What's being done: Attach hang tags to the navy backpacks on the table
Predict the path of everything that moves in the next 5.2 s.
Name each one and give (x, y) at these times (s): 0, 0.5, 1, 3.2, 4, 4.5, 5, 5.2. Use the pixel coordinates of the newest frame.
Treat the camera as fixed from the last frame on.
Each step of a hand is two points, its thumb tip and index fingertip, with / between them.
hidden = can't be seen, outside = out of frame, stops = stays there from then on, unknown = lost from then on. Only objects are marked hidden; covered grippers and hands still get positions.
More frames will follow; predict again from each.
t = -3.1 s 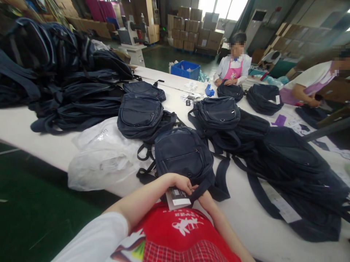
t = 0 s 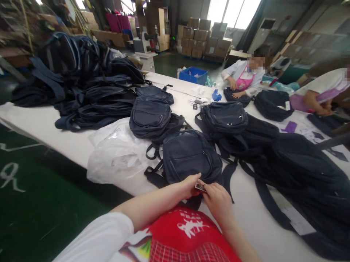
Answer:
navy backpack: (190, 160) (193, 165) (191, 163) (198, 159) (194, 171) (193, 157) (193, 164) (195, 174)
printed card hang tag: (200, 187) (208, 191) (216, 195) hidden hidden hidden hidden (195, 126)
left hand: (204, 173)/(205, 185) (202, 178)/(202, 175) (200, 189)/(203, 184) (181, 132)/(179, 133) (170, 171)/(167, 168) (173, 155)/(171, 155) (170, 165)/(169, 164) (170, 176)/(169, 174)

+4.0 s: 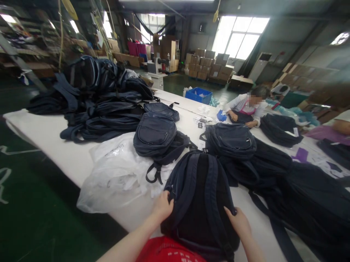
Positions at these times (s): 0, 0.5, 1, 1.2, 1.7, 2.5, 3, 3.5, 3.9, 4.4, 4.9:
navy backpack: (200, 202) (200, 185) (199, 192) (201, 206) (201, 205) (193, 212) (190, 213) (192, 212) (191, 208) (194, 201) (196, 202)
printed card hang tag: hidden hidden hidden (204, 151) (210, 159) stops
left hand: (172, 199)/(169, 195) (178, 180)/(175, 179) (173, 191)/(172, 189) (172, 206)/(171, 203) (163, 221)/(163, 229) (173, 218)/(175, 223) (180, 215)/(183, 208) (185, 218)/(183, 210) (187, 215)/(186, 205) (182, 206)/(180, 210) (180, 210)/(176, 213)
right hand: (226, 206)/(230, 211) (224, 192)/(225, 195) (222, 204)/(223, 211) (226, 220)/(228, 228) (201, 215)/(199, 217) (182, 212)/(179, 196) (208, 176)/(196, 175) (207, 174)/(196, 173) (204, 175)/(193, 175) (214, 168)/(205, 168) (217, 168)/(209, 171)

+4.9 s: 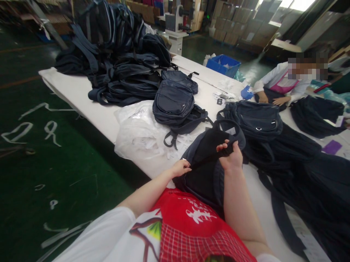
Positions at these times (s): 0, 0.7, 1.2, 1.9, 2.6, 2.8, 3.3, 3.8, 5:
left hand: (192, 170)/(188, 172) (192, 175)/(188, 173) (197, 165)/(192, 171) (197, 174)/(211, 190) (202, 177)/(208, 181) (198, 176)/(205, 179) (199, 164)/(205, 168) (196, 162)/(198, 167) (193, 165)/(194, 167)
right hand: (237, 141)/(228, 141) (232, 142)/(224, 143) (224, 153)/(215, 156) (233, 163)/(230, 170) (232, 165)/(230, 173) (221, 173)/(221, 183) (194, 182)/(197, 192) (188, 178)/(186, 180) (194, 166)/(191, 166)

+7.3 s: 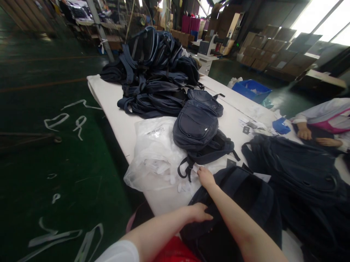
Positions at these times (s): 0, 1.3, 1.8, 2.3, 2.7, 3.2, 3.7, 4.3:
navy backpack: (235, 215) (241, 232) (241, 232) (241, 234) (240, 233) (239, 230) stops
small white paper strip: (196, 170) (226, 254) (214, 221) (210, 210) stops
left hand: (215, 221)/(212, 219) (218, 218)/(216, 220) (219, 218)/(212, 218) (215, 214)/(211, 211) (211, 216)/(207, 212) (208, 207)/(209, 210) (210, 208)/(208, 214) (207, 204)/(206, 207)
right hand: (200, 174)/(197, 176) (219, 248)/(221, 249) (213, 218)/(212, 218) (214, 225)/(213, 223) (216, 235)/(211, 224) (208, 203)/(207, 205) (211, 208)/(209, 207) (209, 202)/(208, 205)

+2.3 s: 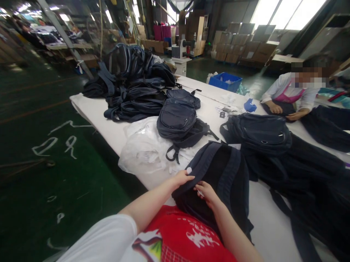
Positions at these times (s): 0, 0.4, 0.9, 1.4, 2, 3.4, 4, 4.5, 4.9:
right hand: (195, 185)/(196, 185) (196, 189)/(192, 183) (190, 172)/(190, 174) (193, 174)/(192, 175) (191, 171)/(191, 174) (193, 170)/(194, 174) (192, 167)/(194, 172) (192, 167)/(193, 172) (203, 175)/(204, 185)

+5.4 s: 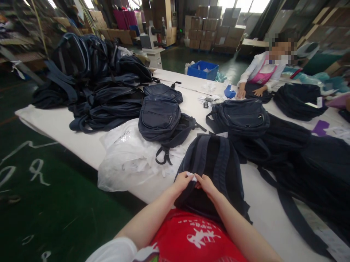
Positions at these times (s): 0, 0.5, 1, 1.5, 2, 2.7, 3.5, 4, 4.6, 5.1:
navy backpack: (211, 176) (210, 176) (209, 177) (209, 180) (202, 169) (201, 170) (199, 172) (204, 171) (201, 165) (204, 174)
small white paper strip: (193, 177) (191, 177) (193, 178) (192, 177) (184, 161) stops
right hand: (194, 173)/(195, 180) (201, 179)/(202, 183) (244, 200)/(248, 204) (242, 202)/(235, 205) (218, 195)/(217, 196) (202, 194)/(211, 201) (214, 155)/(211, 154) (234, 162)/(224, 164) (241, 214)/(247, 243) (231, 185)/(228, 191)

